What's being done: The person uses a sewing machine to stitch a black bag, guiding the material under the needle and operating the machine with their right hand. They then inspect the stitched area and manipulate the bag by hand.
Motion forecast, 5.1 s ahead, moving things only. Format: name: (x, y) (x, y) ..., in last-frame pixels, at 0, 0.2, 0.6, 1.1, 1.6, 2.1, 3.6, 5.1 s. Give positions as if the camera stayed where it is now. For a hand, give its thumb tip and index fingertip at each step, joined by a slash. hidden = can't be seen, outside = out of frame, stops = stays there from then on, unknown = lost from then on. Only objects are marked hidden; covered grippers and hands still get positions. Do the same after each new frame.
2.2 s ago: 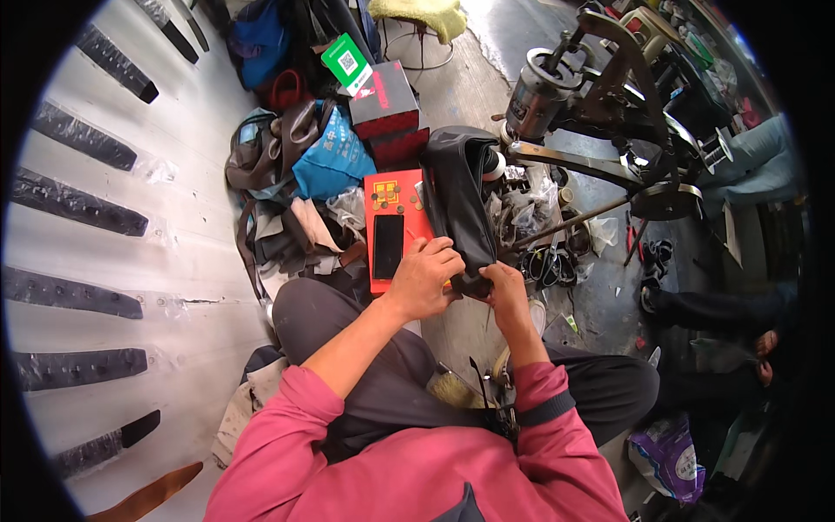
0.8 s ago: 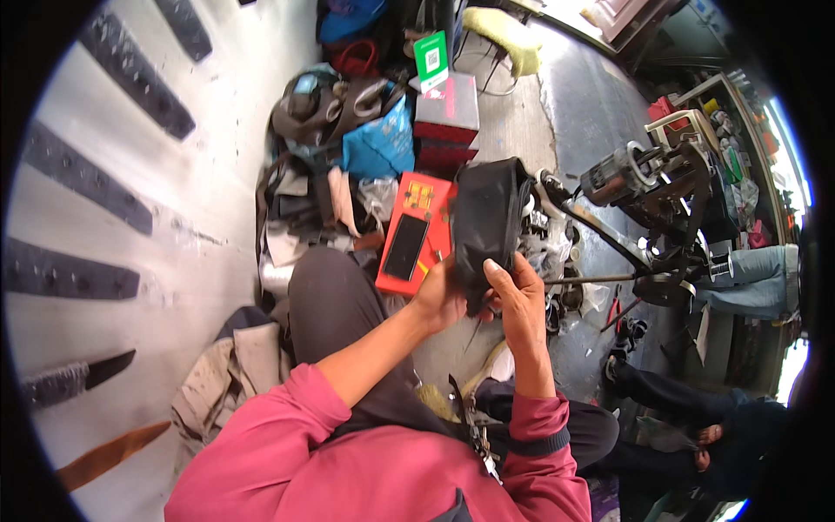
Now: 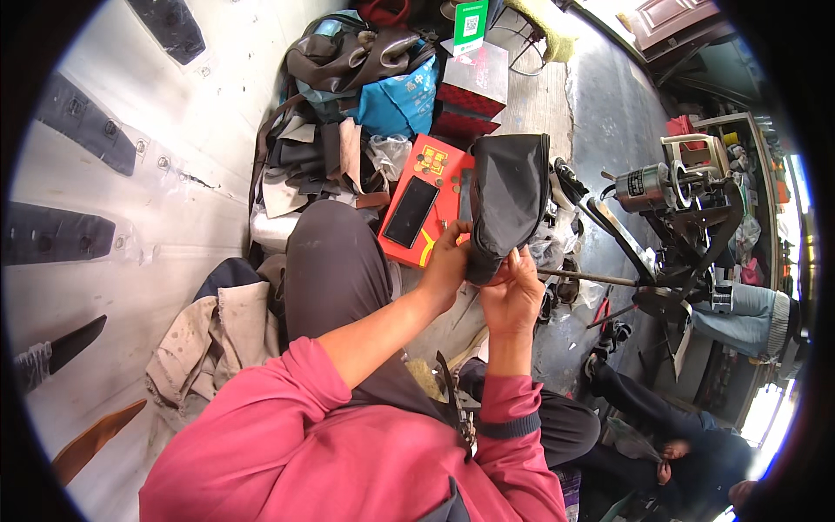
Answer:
black zippered bag: (506, 202) (499, 199) (505, 207) (502, 215) (504, 217) (526, 226) (528, 231) (513, 234)
left hand: (476, 244)/(478, 227) (477, 247)/(481, 230) (472, 249)/(477, 238) (472, 257)/(477, 237) (469, 260)/(474, 242) (467, 264)/(470, 253) (489, 299)/(508, 294) (472, 303)/(485, 293)
right hand: (518, 250)/(514, 224) (523, 244)/(510, 231) (530, 249)/(511, 245) (508, 251)/(504, 263) (529, 260)/(508, 242) (537, 285)/(527, 268) (536, 296)/(529, 275) (512, 312)/(502, 289)

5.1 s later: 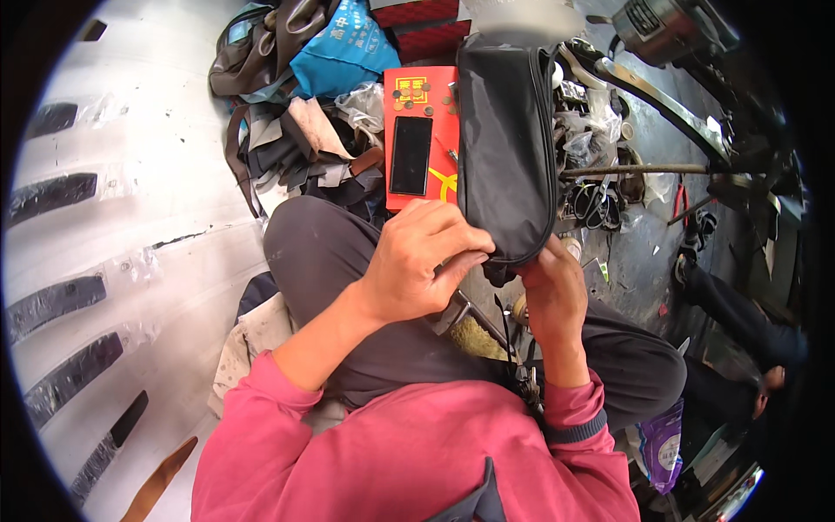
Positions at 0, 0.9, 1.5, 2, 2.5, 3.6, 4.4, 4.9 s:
black zippered bag: (506, 150) (589, 127) (566, 133) (549, 132) (558, 131) (559, 135) (590, 125) (552, 52)
left hand: (477, 258)/(486, 243) (594, 249)/(598, 227) (613, 262)/(606, 251) (595, 257)/(584, 249) (597, 265)/(586, 254) (593, 253)/(588, 250) (538, 131)/(516, 133) outside
right hand: (539, 254)/(520, 225) (588, 274)/(596, 253) (613, 279)/(608, 260) (610, 266)/(601, 257) (610, 263)/(602, 257) (606, 251)/(593, 251) (625, 236)/(626, 223) (599, 302)/(593, 292)

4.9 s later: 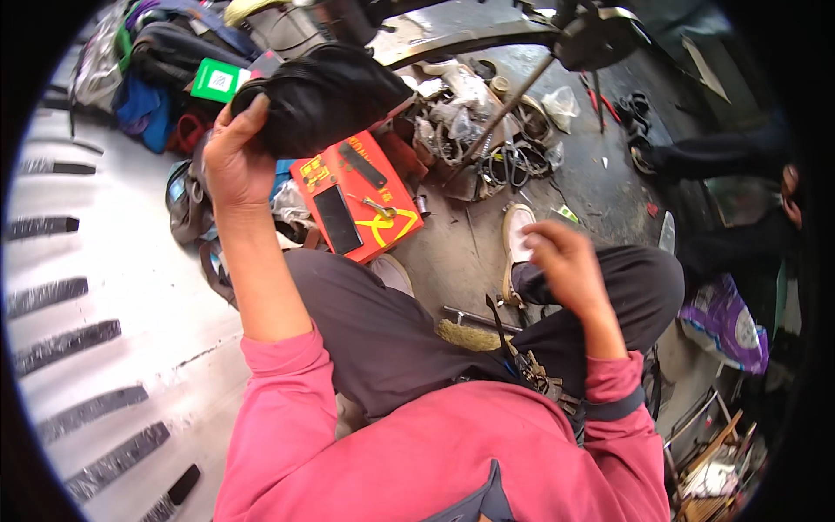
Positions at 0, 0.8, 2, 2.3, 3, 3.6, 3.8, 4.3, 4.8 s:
black zippered bag: (320, 98) (330, 118) (382, 200) (477, 285) (547, 285) (529, 283) stops
flat steel blade: (361, 166) hidden (612, 371) (712, 436) (707, 355) (707, 368) (715, 358) stops
left hand: (248, 105)/(260, 79) (375, 153)/(383, 159) (550, 260)/(552, 253) (623, 355)/(622, 344) (644, 358)/(640, 353) stops
right hand: (532, 241)/(525, 236) (389, 185)/(389, 168) (581, 279)/(576, 246) (642, 333)/(628, 339) (657, 343)/(646, 352) (716, 353)/(700, 355) (722, 349)/(712, 345) (719, 347)/(712, 345) (701, 347)/(706, 341)

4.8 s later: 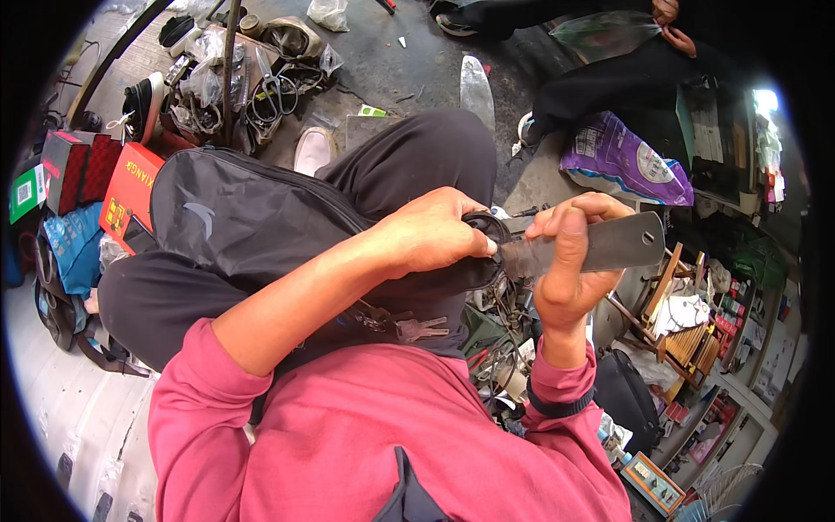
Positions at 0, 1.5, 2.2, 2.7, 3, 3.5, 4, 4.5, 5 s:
black zippered bag: (280, 222) (274, 225) (119, 310) (125, 286) (119, 284) (150, 279) (197, 317) (210, 363) (192, 371)
flat steel blade: (584, 247) (602, 231) (236, 102) (145, 151) (126, 178) stops
left hand: (490, 250)/(488, 249) (479, 255)/(480, 251) (255, 403)/(267, 373) (143, 312)/(157, 295) (118, 290)/(134, 275) (181, 266)/(183, 243) (287, 369)/(252, 335) (330, 439)/(295, 435) (300, 447)/(270, 440)
right hand: (567, 215)/(575, 203) (609, 195)/(580, 177) (277, 84)/(264, 100) (163, 146)/(168, 137) (155, 151)/(151, 139) (233, 181)/(230, 198) (332, 318)/(288, 278) (324, 414)/(288, 378) (309, 416)/(263, 399)

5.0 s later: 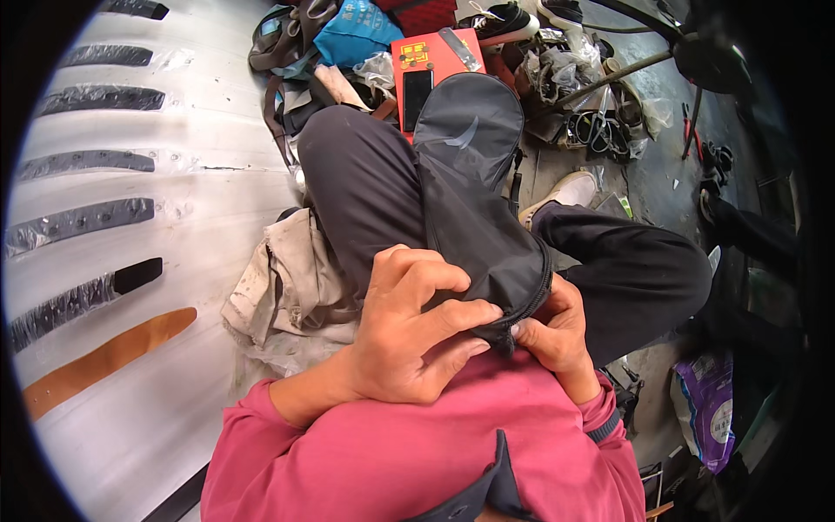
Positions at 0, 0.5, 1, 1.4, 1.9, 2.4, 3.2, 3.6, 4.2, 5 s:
black zippered bag: (476, 202) (466, 195) (465, 195) (467, 197) (471, 182) (479, 183) (487, 181) (493, 167) (523, 132) (513, 141)
left hand: (476, 345)/(484, 313) (478, 336)/(453, 305) (469, 329)/(444, 310) (474, 323)/(445, 309) (479, 297)/(463, 288) (467, 274)/(465, 251) (497, 290)/(495, 274) (508, 285)/(500, 270) (574, 241)/(559, 216) (545, 251)/(553, 242)
right hand: (505, 332)/(498, 283) (506, 319)/(501, 303) (496, 324)/(490, 310) (507, 327)/(493, 312) (492, 304)/(499, 276) (524, 291)/(535, 261) (524, 299)/(541, 259) (532, 289)/(552, 241) (559, 278)/(571, 258) (589, 258)/(610, 238)

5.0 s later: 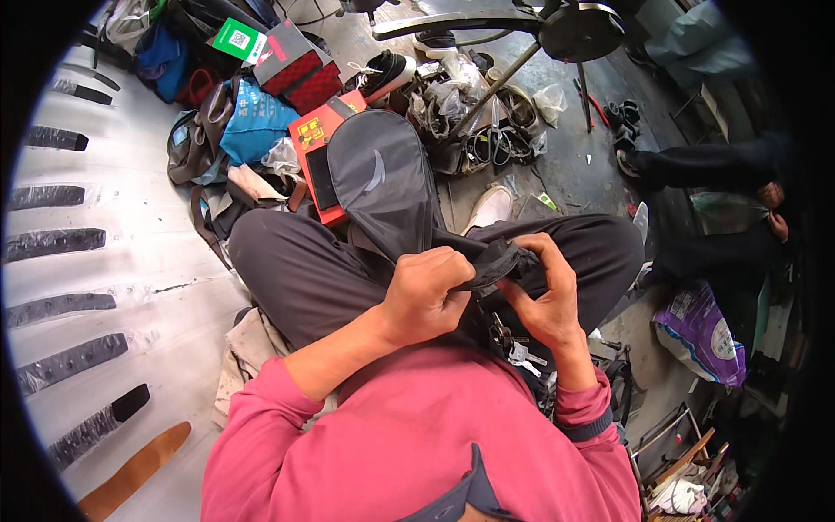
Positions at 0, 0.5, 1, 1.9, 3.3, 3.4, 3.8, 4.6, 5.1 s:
black zippered bag: (402, 202) (432, 197) (432, 217) (436, 246) (431, 212) (429, 209) (430, 198) (422, 191) (409, 201)
left hand: (462, 287)/(463, 280) (512, 324)/(514, 304) (517, 302)/(526, 266) (517, 317)/(524, 300) (481, 283)/(489, 284) (479, 279)/(487, 280) (465, 256)/(475, 256) (459, 244)/(467, 246) (466, 268)/(479, 266)
right hand: (507, 276)/(517, 253) (529, 244)/(548, 262) (526, 287)/(543, 286) (545, 301)/(556, 293) (505, 334)/(507, 329) (505, 330)/(509, 324) (509, 324)/(508, 296) (511, 307)/(511, 301) (500, 310)/(505, 308)

